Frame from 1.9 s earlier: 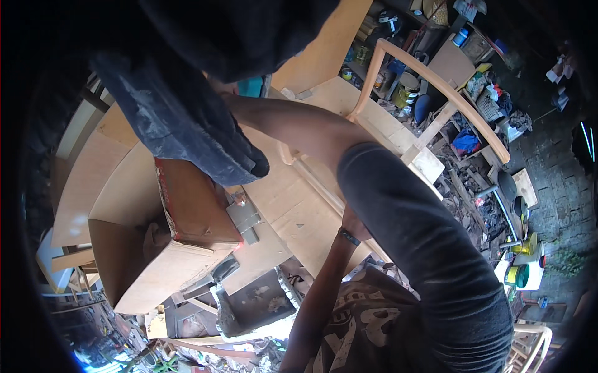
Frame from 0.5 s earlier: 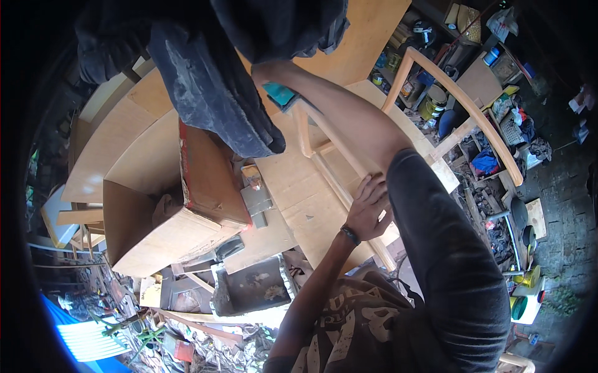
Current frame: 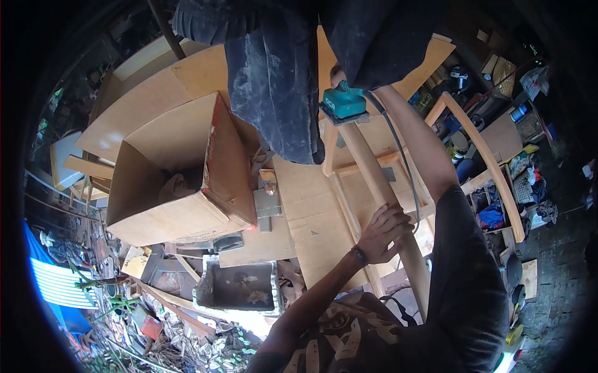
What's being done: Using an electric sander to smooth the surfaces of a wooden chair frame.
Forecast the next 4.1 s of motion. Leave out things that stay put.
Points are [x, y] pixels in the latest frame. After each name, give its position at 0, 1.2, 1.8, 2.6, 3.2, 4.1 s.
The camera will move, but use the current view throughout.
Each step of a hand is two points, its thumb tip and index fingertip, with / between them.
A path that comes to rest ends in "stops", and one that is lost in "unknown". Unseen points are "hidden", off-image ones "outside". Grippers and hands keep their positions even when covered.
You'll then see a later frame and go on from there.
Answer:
teal electric palm sander: [343, 103] [363, 103] [406, 155] [399, 291] [385, 350] [387, 349]
wooden chair frame: [397, 191] [397, 191] [397, 191] [397, 191] [417, 201] [471, 233]
left hand: [399, 242]/[411, 227] [399, 241]/[410, 228] [385, 181]/[390, 164] [327, 101]/[334, 98] [335, 94]/[335, 97] [372, 175]/[369, 163]
right hand: [326, 82]/[329, 67] [364, 78]/[363, 82] [418, 137]/[418, 135] [456, 335]/[467, 331] [404, 351]/[412, 350] [397, 346]/[404, 343]

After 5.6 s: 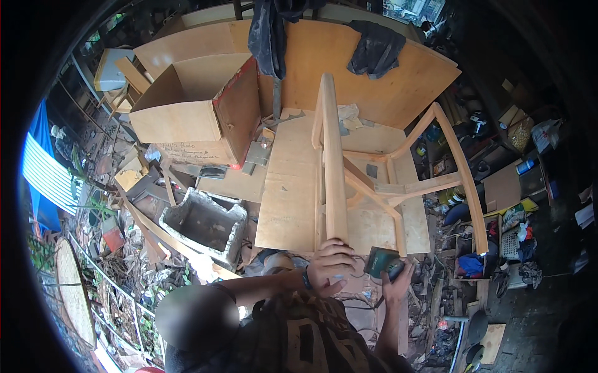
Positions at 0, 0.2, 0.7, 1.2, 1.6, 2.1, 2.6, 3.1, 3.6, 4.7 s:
teal electric palm sander: [383, 264] [404, 187] [384, 106] [414, 279] [358, 324] [344, 329] [361, 327] [400, 299] [419, 256] [437, 237]
wooden chair frame: [374, 189] [363, 179] [344, 162] [355, 156] [392, 184] [437, 225] [440, 223] [437, 205] [434, 178] [443, 176]
left hand: [344, 280]/[351, 273] [339, 277]/[356, 264] [342, 140]/[350, 138] [340, 117]/[341, 115] [343, 242]/[342, 239] [318, 210]/[313, 166] [313, 211]/[310, 164] [314, 216]/[311, 169] [326, 225]/[318, 177] [309, 213]/[290, 180]
right hand: [384, 273]/[401, 260] [410, 205]/[428, 187] [408, 127]/[429, 103] [416, 284]/[441, 280] [363, 324]/[381, 323] [354, 330]/[367, 326] [369, 327]/[382, 325] [402, 299]/[414, 295] [420, 255]/[431, 248] [484, 207]/[460, 188]

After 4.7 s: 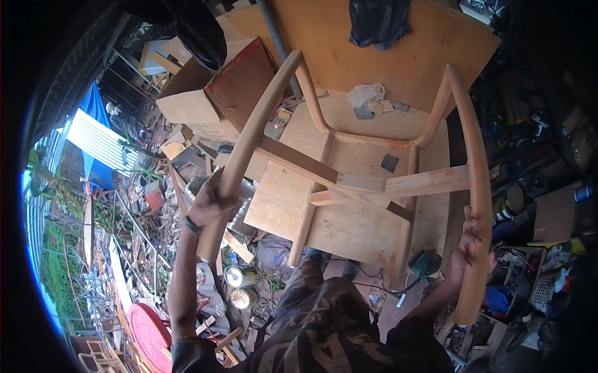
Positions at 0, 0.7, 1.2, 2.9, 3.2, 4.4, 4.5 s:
wooden chair frame: [357, 185] [239, 155] [218, 163] [323, 200] [323, 200] [312, 186] [315, 185]
left hand: [236, 202]/[229, 167] [231, 234]/[228, 228] [235, 240]/[232, 238] [264, 215]/[268, 209] [165, 239]/[187, 219] [210, 280]/[220, 259] [210, 279]/[221, 259]
right hand: [495, 252]/[467, 208] [347, 124]/[279, 119] [211, 122]/[194, 130] [282, 195]/[273, 199] [427, 253]/[450, 251] [281, 294]/[304, 290] [280, 295]/[304, 291]

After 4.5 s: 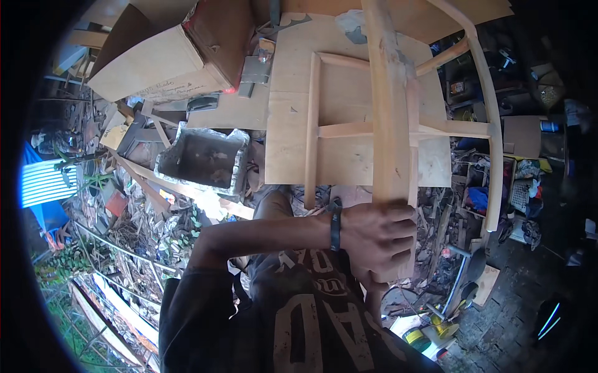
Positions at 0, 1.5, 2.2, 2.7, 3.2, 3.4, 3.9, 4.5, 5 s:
teal electric palm sander: hidden [408, 255] [371, 197] [364, 180] [364, 181] [366, 184] stops
wooden chair frame: [406, 129] [455, 158] [447, 141] [436, 131] [435, 125] stops
left hand: [385, 277]/[385, 249] [491, 267]/[494, 246] [433, 37]/[424, 25] [437, 43]/[431, 38] [443, 49]/[434, 43] [444, 52]/[436, 45] [445, 53]/[438, 44] stops
right hand: [357, 244]/[375, 230] [399, 261]/[412, 248] [367, 205]/[371, 184] [369, 189]/[374, 175] [367, 190]/[375, 174] [368, 194]/[376, 177] [370, 195]/[378, 180] stops

